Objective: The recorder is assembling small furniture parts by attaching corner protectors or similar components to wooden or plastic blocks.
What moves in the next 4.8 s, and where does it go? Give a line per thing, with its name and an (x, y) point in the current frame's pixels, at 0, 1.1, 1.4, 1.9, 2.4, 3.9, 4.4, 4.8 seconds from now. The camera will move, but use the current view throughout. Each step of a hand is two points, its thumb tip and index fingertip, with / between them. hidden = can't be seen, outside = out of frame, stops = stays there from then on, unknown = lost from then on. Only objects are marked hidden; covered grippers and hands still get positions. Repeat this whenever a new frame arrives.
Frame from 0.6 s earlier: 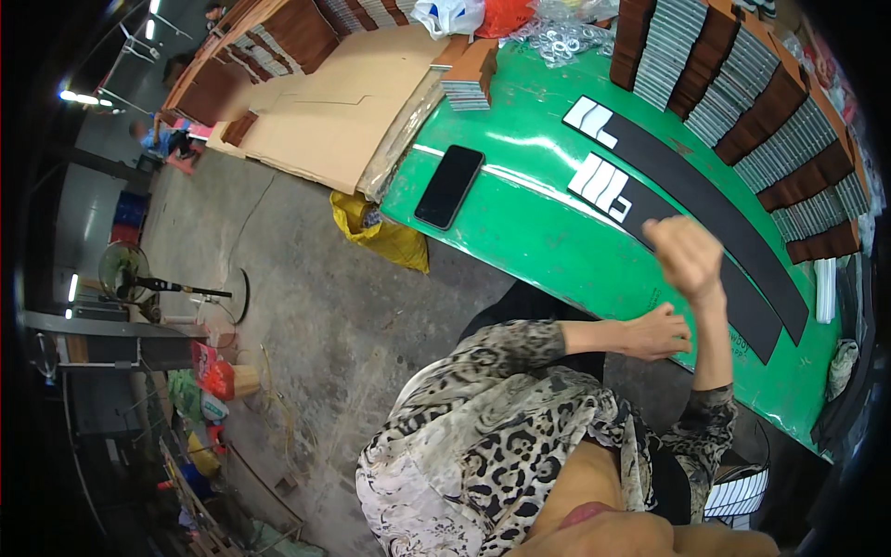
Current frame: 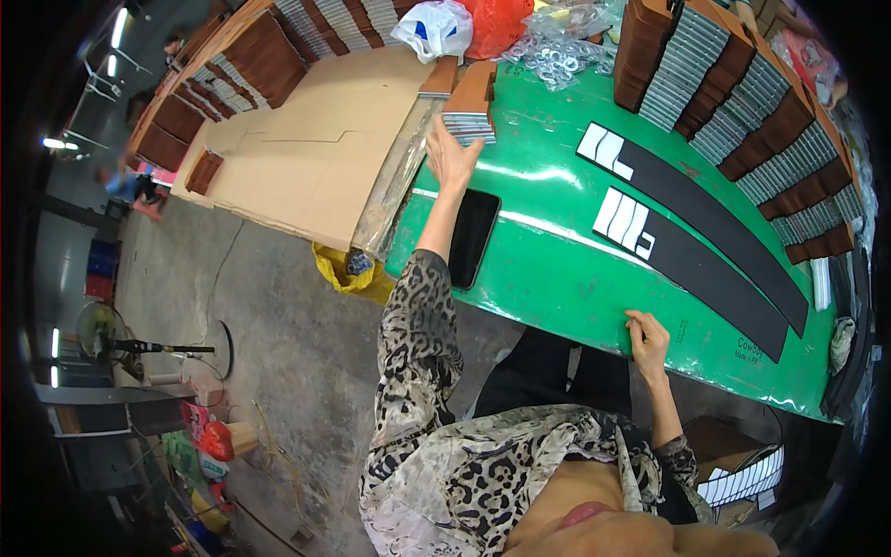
stack of brown wood-grain blocks: (471, 103) (487, 96) (492, 95) (515, 110) (596, 193) (690, 329) (676, 317) (667, 318)
left hand: (480, 144)/(443, 117) (483, 141)/(420, 107) (488, 144)/(427, 110) (506, 170)/(453, 123) (548, 277)/(522, 215) (594, 337)/(589, 247) (593, 332)/(591, 250) (593, 336)/(597, 255)
right hand: (634, 320)/(629, 314) (622, 330)/(621, 323) (621, 331)/(620, 323) (555, 174)/(547, 176) (571, 201)/(577, 206) (639, 348)/(682, 291) (632, 333)/(657, 290) (653, 332)/(669, 295)

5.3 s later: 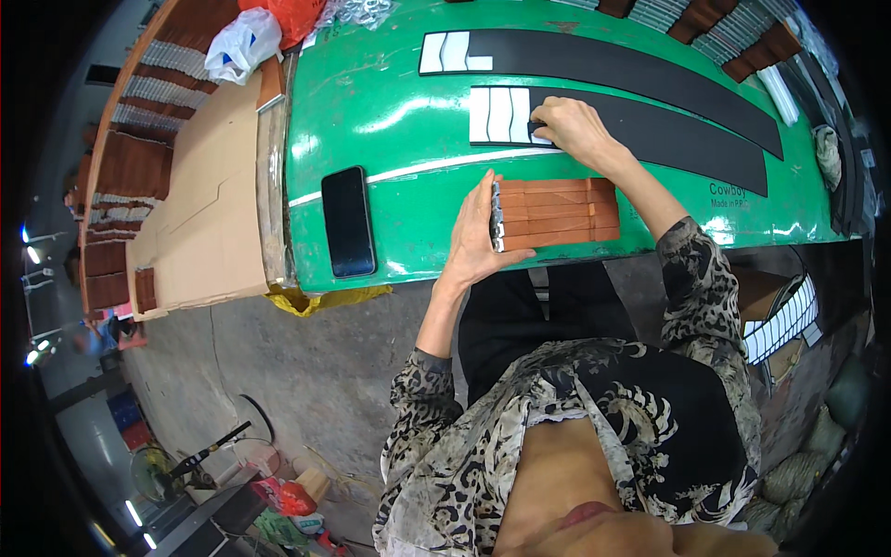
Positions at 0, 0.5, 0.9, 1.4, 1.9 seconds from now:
stack of brown wood-grain blocks: (554, 213) (553, 215) (548, 218) (541, 222) (540, 225)
small black foam pad: (537, 130) (555, 130) (558, 188) (530, 193) (510, 186)
left hand: (530, 255)/(487, 170) (540, 265)/(492, 181) (541, 264)/(499, 183) (541, 262)/(498, 185) (542, 262)/(502, 190)
right hand: (540, 135)/(538, 121) (554, 123)/(553, 131) (562, 175)/(550, 186) (543, 201)/(533, 180) (530, 195)/(527, 176)

